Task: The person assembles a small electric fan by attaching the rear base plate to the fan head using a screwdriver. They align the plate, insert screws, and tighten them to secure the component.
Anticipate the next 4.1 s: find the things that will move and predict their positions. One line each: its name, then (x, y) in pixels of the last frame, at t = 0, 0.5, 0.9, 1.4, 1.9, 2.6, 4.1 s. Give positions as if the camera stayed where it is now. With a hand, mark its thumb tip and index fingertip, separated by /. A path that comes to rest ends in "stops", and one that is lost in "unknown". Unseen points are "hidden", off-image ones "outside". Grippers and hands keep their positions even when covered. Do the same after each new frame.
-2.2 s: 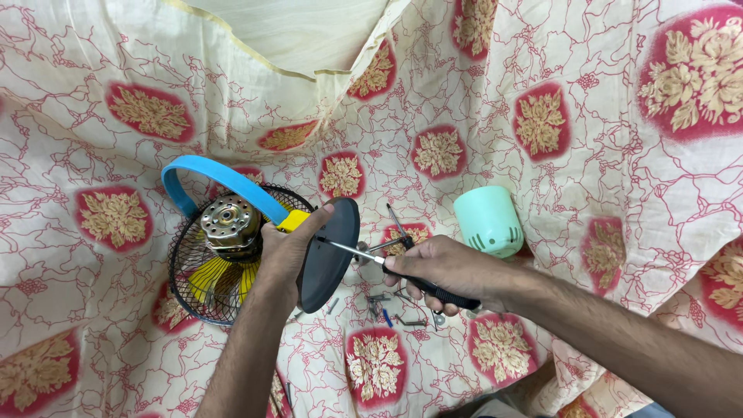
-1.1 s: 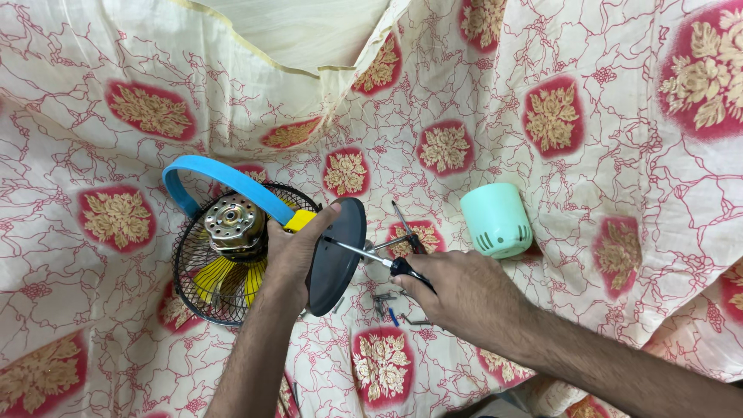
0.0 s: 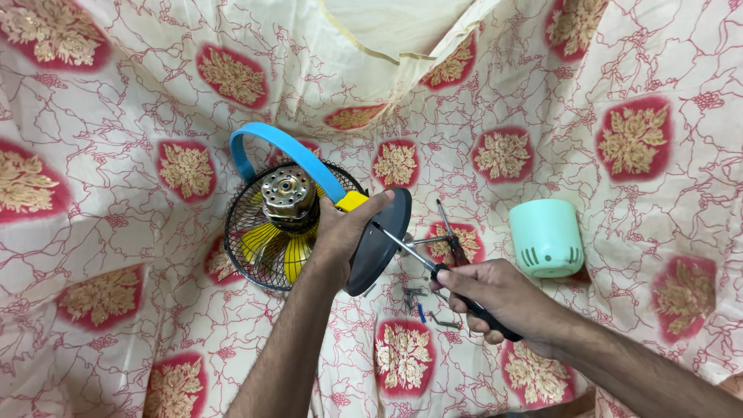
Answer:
black-handled screwdriver: (445, 278) (455, 260) (453, 258) (450, 268) (446, 266) (448, 257) (453, 262)
left hand: (391, 195)/(352, 194) (392, 188)/(355, 193) (387, 189)/(356, 193) (379, 184)/(357, 191) (362, 180)/(372, 196) (368, 183)/(373, 194) (369, 179)/(383, 194)
right hand: (441, 272)/(435, 295) (447, 272)/(454, 254) (448, 272)/(454, 263) (447, 261)/(444, 281) (442, 274)/(456, 289) (448, 274)/(455, 262) (451, 246)/(441, 276)

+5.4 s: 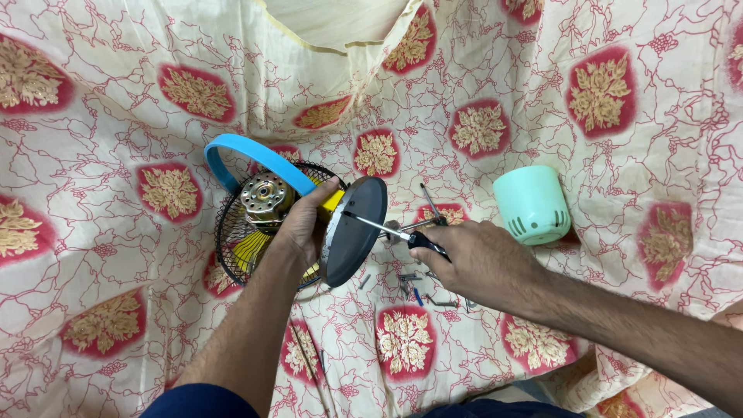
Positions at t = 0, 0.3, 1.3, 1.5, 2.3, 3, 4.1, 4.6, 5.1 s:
black-handled screwdriver: (418, 240) (417, 255) (418, 247) (419, 245) (412, 254) (409, 255) (419, 239) stops
right hand: (419, 255)/(426, 252) (411, 243)/(411, 273) (411, 231)/(399, 262) (406, 248)/(413, 255) (402, 238)/(397, 268) (400, 235)/(397, 271) (414, 252)/(426, 258) (417, 255)/(432, 252) (418, 251)/(432, 260)

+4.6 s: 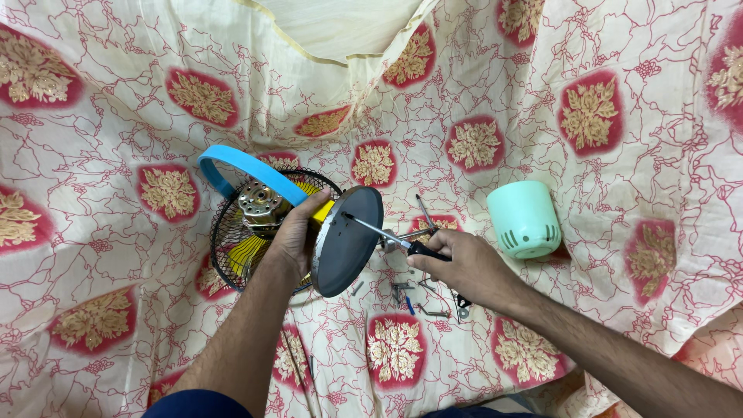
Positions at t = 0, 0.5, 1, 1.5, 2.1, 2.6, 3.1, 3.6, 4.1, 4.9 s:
black-handled screwdriver: (418, 248) (419, 250) (419, 250) (418, 250) (418, 249) (417, 249) (416, 260) (411, 250) (413, 259) (409, 260)
right hand: (414, 263)/(429, 261) (415, 260)/(428, 268) (413, 267)/(428, 254) (415, 264)/(430, 245) (411, 246)/(416, 265) (413, 260)/(428, 265) (413, 245)/(407, 279) (405, 262)/(428, 270) (410, 239)/(407, 279) (400, 245)/(411, 281)

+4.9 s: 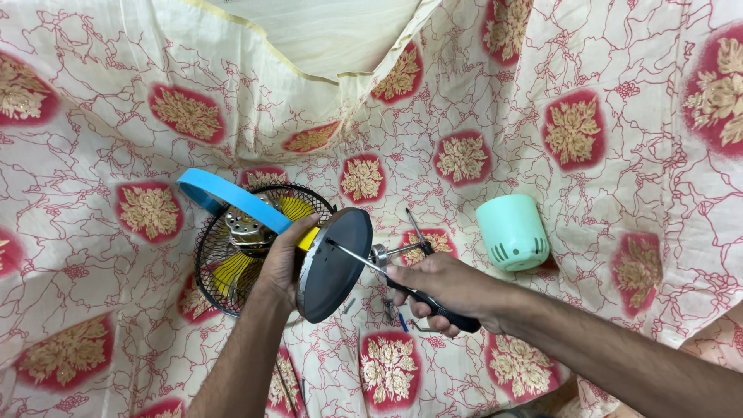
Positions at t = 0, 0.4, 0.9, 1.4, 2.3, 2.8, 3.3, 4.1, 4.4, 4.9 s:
black-handled screwdriver: (402, 284) (401, 278) (402, 283) (405, 268) (402, 272) (404, 271) (405, 277) (403, 273) (400, 282) (397, 271)
left hand: (315, 215)/(338, 223) (321, 212)/(341, 224) (318, 214)/(337, 224) (321, 213)/(339, 225) (315, 204)/(301, 224) (340, 219)/(307, 224) (338, 221)/(306, 227) (333, 220)/(292, 230) stops
right hand: (393, 269)/(404, 305) (389, 285)/(405, 292) (398, 270)/(395, 300) (404, 277)/(417, 280) (398, 271)/(408, 290) (395, 264)/(407, 291) (400, 258)/(391, 296) (392, 264)/(395, 291) (391, 265)/(385, 298) (384, 271)/(401, 292)

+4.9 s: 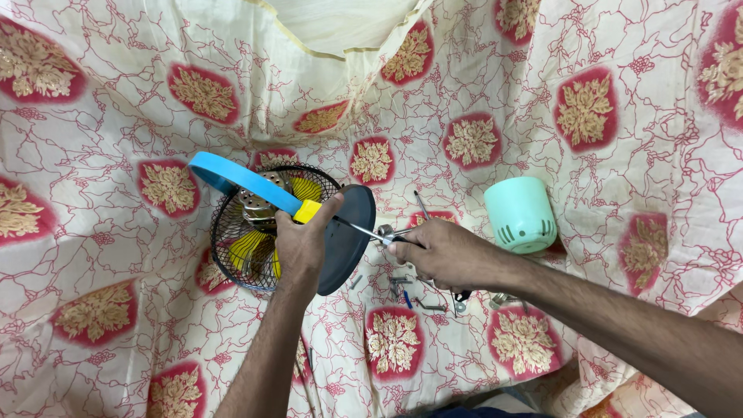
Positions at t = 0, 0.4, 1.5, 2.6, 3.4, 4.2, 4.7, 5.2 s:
black-handled screwdriver: (402, 248) (408, 252) (435, 252) stops
small screw: hidden hidden hidden (388, 290) (346, 233) stops
right hand: (389, 249)/(407, 270) (402, 234)/(395, 271) (413, 291)/(421, 278) (391, 296)/(398, 293) (350, 240)/(348, 237) (347, 240)/(349, 238) (350, 244)/(345, 240) (348, 228)/(344, 243)

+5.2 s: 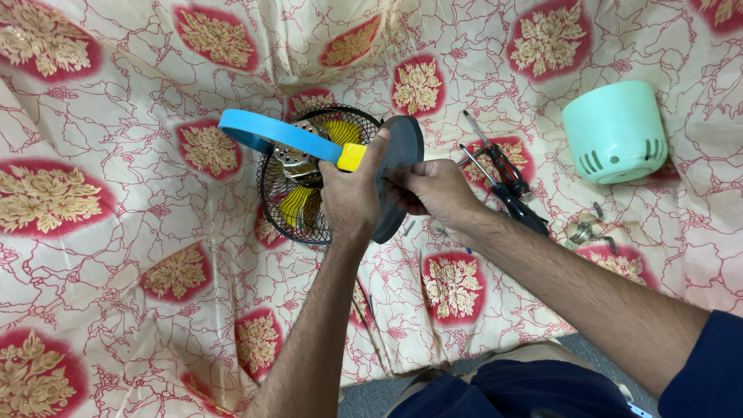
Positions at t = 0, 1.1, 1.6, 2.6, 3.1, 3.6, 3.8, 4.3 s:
small fan with blue arm: (313, 170) (310, 175) (306, 178) (300, 178) (305, 178) stops
black-handled screwdriver: (504, 192) (504, 192) (504, 192) (479, 197) (499, 198) (489, 205) (479, 214) (467, 209)
small screw: (384, 176) (386, 174) hidden hidden hidden hidden (406, 176) (393, 171)
left hand: (383, 137)/(339, 156) (389, 134)/(338, 157) (385, 132)/(337, 155) (380, 130)/(335, 153) (389, 126)/(337, 149) (394, 123)/(338, 148) stops
right hand: (392, 170)/(389, 188) (398, 173)/(397, 189) (395, 171)/(395, 186) (456, 180)/(467, 177) (504, 221)/(521, 196) (495, 219)/(495, 213) (481, 227)/(488, 220) (473, 221)/(483, 212)

